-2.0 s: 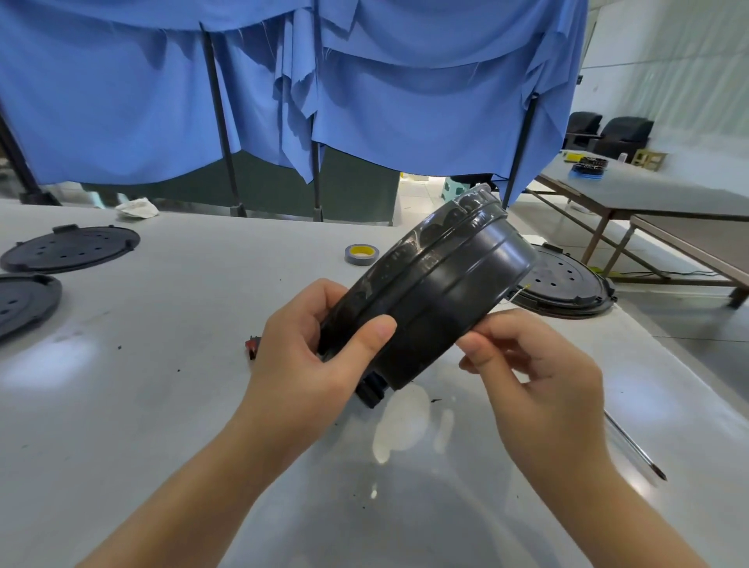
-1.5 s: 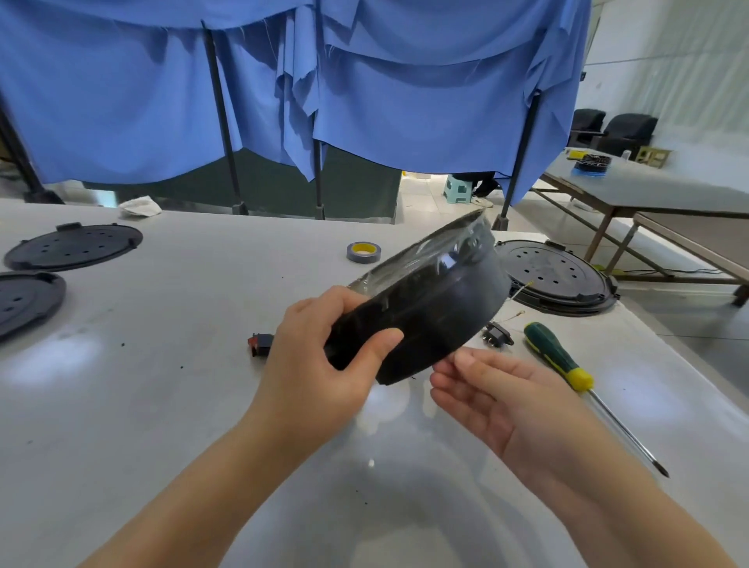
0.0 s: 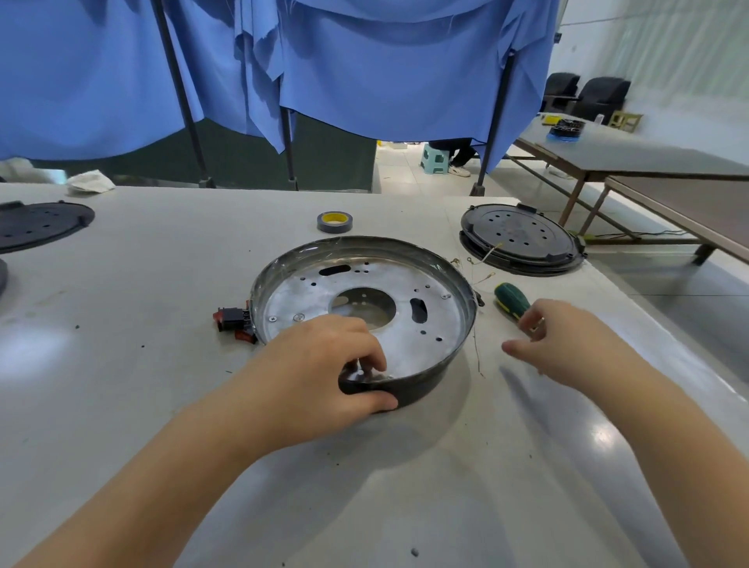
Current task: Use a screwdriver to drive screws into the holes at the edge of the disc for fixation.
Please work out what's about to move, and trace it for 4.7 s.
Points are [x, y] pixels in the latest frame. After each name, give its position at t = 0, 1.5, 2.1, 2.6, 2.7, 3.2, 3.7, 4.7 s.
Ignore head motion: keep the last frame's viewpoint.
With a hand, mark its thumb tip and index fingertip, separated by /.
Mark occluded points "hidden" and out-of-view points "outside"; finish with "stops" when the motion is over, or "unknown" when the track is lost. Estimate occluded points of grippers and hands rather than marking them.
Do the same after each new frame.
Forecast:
long silver screw: hidden [360, 361] [358, 356] [368, 346] [367, 365] [366, 376] stops
left hand: [400, 402]/[382, 379] [346, 337]/[365, 346] [309, 322]/[336, 326] [336, 343]/[354, 345] [336, 344]/[355, 345] [336, 344]/[352, 347] stops
right hand: [498, 339]/[519, 331] [412, 320]/[410, 318] [357, 349]/[378, 352] [369, 331]/[370, 333] [368, 348]/[367, 352] [361, 364]/[358, 369] [351, 373]/[358, 375] [344, 349]/[393, 356]

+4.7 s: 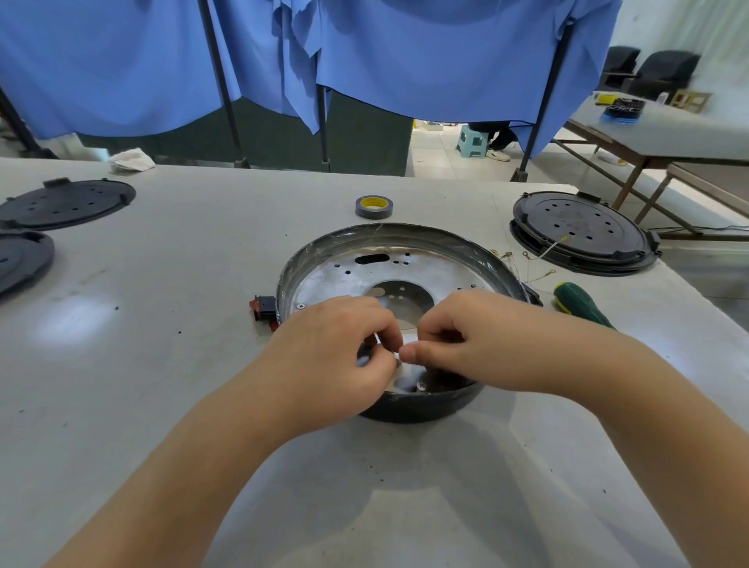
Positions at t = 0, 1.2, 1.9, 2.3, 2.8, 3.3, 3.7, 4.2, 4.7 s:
green and yellow screwdriver: [588, 308] [588, 308] [588, 308] [588, 308] [588, 308] [588, 308] [588, 308] [588, 308] [637, 348]
left hand: [384, 347]/[399, 354] [383, 346]/[402, 354] [381, 346]/[400, 354] [382, 344]/[401, 353] [381, 347]/[400, 354] [382, 347]/[400, 356] [384, 347]/[401, 354] [424, 382]/[428, 368] [431, 384]/[444, 388]
right hand: [392, 353]/[448, 365] [396, 384]/[411, 386] [404, 380]/[408, 385] [412, 380]/[405, 386] [400, 382]/[414, 387] [399, 381]/[412, 388] [402, 383]/[418, 379] [519, 282]/[544, 288] [541, 322]/[584, 288]

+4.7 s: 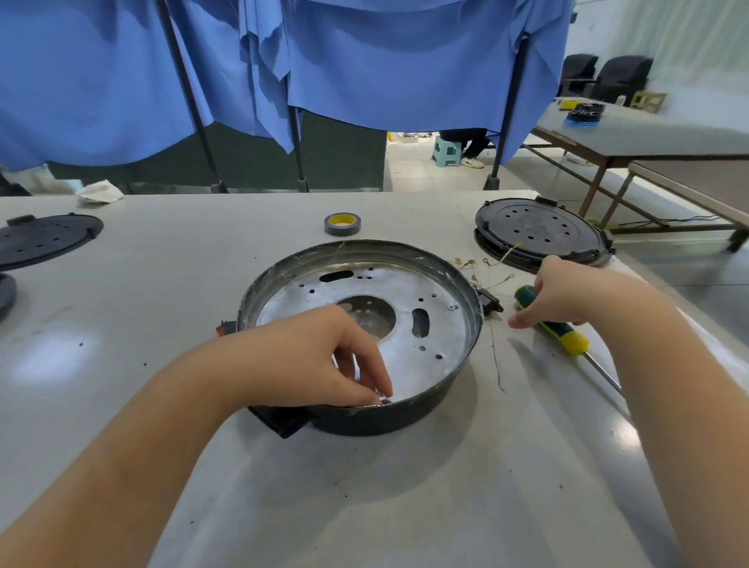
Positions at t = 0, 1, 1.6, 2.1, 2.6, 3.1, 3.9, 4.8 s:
green and yellow screwdriver: [576, 345] [448, 274] [394, 258] [375, 262] [342, 277] [348, 284] [323, 277] [320, 274]
left hand: [388, 396]/[399, 399] [393, 396]/[402, 393] [388, 398]/[382, 392] [388, 400]/[390, 399] [389, 397]/[390, 397] [395, 394]/[392, 398] [404, 375]/[389, 362] [403, 367]/[409, 351]
right hand: [502, 326]/[542, 290] [431, 187]/[445, 141] [432, 181]/[455, 119] [416, 184]/[438, 112] [368, 218]/[416, 123] [367, 202]/[385, 183] [342, 256]/[385, 212] [363, 265]/[358, 214]

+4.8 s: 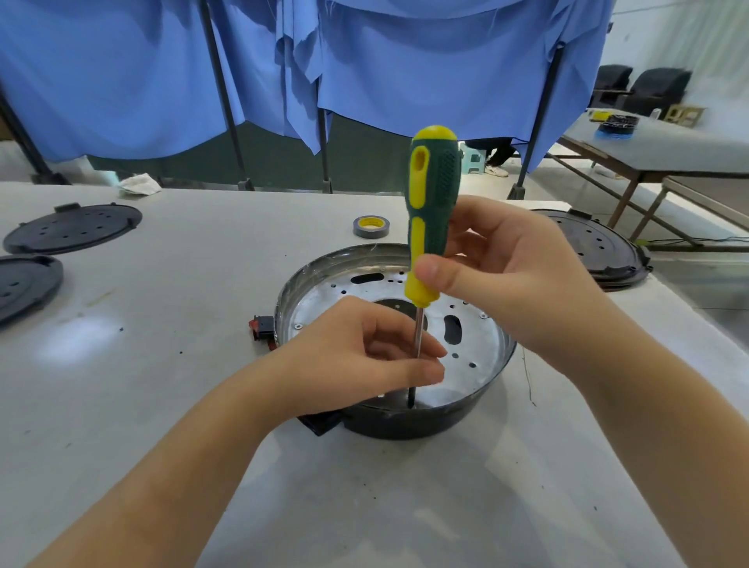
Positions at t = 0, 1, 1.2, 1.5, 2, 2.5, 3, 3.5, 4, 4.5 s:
green and yellow screwdriver: [424, 279] [438, 279] [440, 280] [428, 281] [442, 278] [430, 278] stops
left hand: [440, 374]/[447, 358] [441, 370]/[438, 354] [431, 365]/[441, 355] [415, 350]/[444, 345] [432, 367]/[440, 351] [443, 373]/[448, 355] [427, 363]/[449, 352] [435, 374]/[426, 360] [429, 358]/[446, 353] [444, 369]/[431, 363]
right hand: [411, 270]/[408, 219] [392, 285]/[419, 240] [379, 278]/[418, 219] [433, 267]/[406, 219] [389, 273]/[420, 217] [396, 295]/[406, 252] [423, 255]/[408, 204] [383, 281]/[444, 245] [419, 272]/[426, 220] [405, 253]/[403, 216]

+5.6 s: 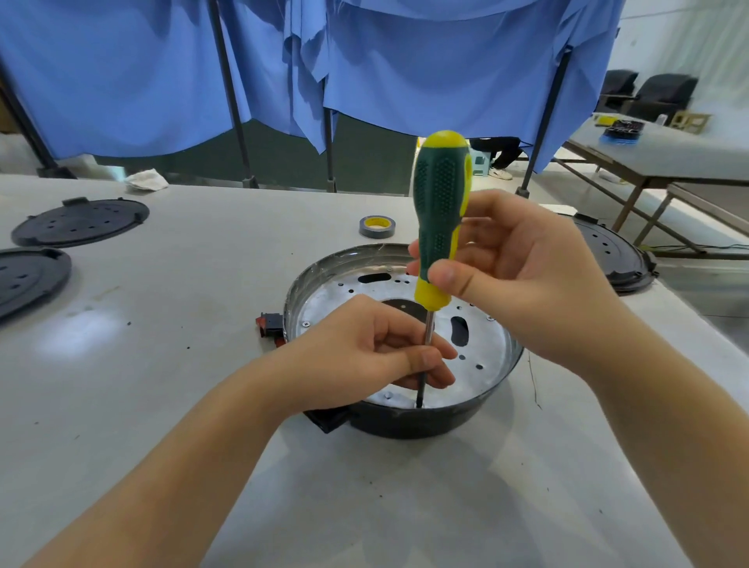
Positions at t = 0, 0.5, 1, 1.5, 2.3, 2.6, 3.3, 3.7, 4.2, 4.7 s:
round black base with metal disc: [404, 336] [404, 336] [404, 336] [439, 340] [424, 336] [428, 335] [431, 338] [435, 336] [439, 328] [445, 312]
green and yellow screwdriver: [434, 283] [441, 283] [439, 284] [449, 287] [450, 286] [439, 285] [445, 283] [463, 272] [580, 304] [560, 356]
left hand: [432, 355]/[454, 356] [447, 361]/[441, 343] [440, 351]/[452, 356] [465, 373]/[447, 368] [444, 426]/[382, 400] [459, 423]/[412, 391] [447, 382]/[424, 389] [464, 412]/[422, 394] [450, 410]/[418, 398] [451, 355]/[429, 353]
right hand: [432, 271]/[424, 212] [409, 262]/[450, 194] [441, 262]/[420, 223] [439, 262]/[427, 215] [404, 262]/[458, 234] [435, 240]/[420, 210] [405, 274]/[443, 245] [444, 237]/[457, 216] [543, 267]/[564, 281] [520, 335]/[563, 337]

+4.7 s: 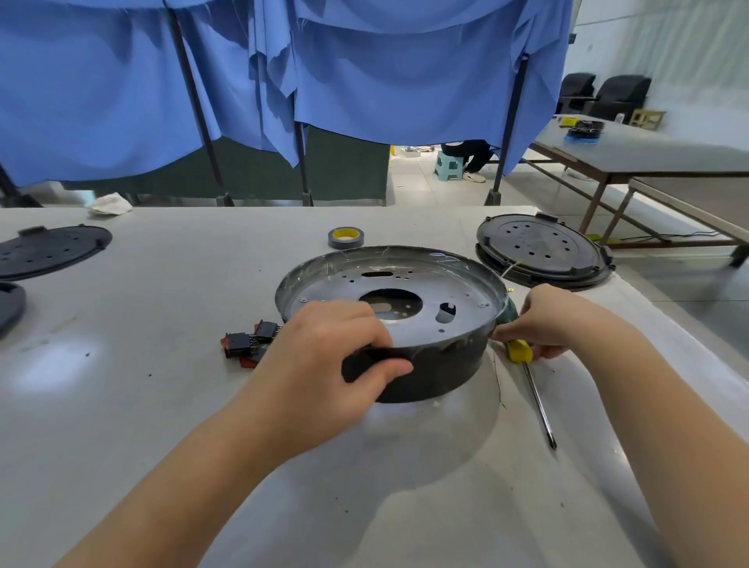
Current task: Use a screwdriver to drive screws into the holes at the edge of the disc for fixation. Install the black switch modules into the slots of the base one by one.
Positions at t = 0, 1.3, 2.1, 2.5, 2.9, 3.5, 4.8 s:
round black base with metal disc: [393, 321] [381, 281] [415, 233] [407, 235] [399, 319] [393, 372] [385, 354]
left hand: [406, 363]/[385, 362] [256, 220]/[293, 230] [309, 259]/[241, 201] [358, 314]/[302, 244] [306, 314]/[318, 285] [321, 326]/[319, 270] [211, 349]/[251, 332]
right hand: [485, 335]/[527, 334] [456, 211]/[493, 116] [539, 164]/[529, 143] [524, 181]/[526, 166] [460, 243]/[455, 229] [450, 301]/[437, 294] [369, 411]/[382, 406]

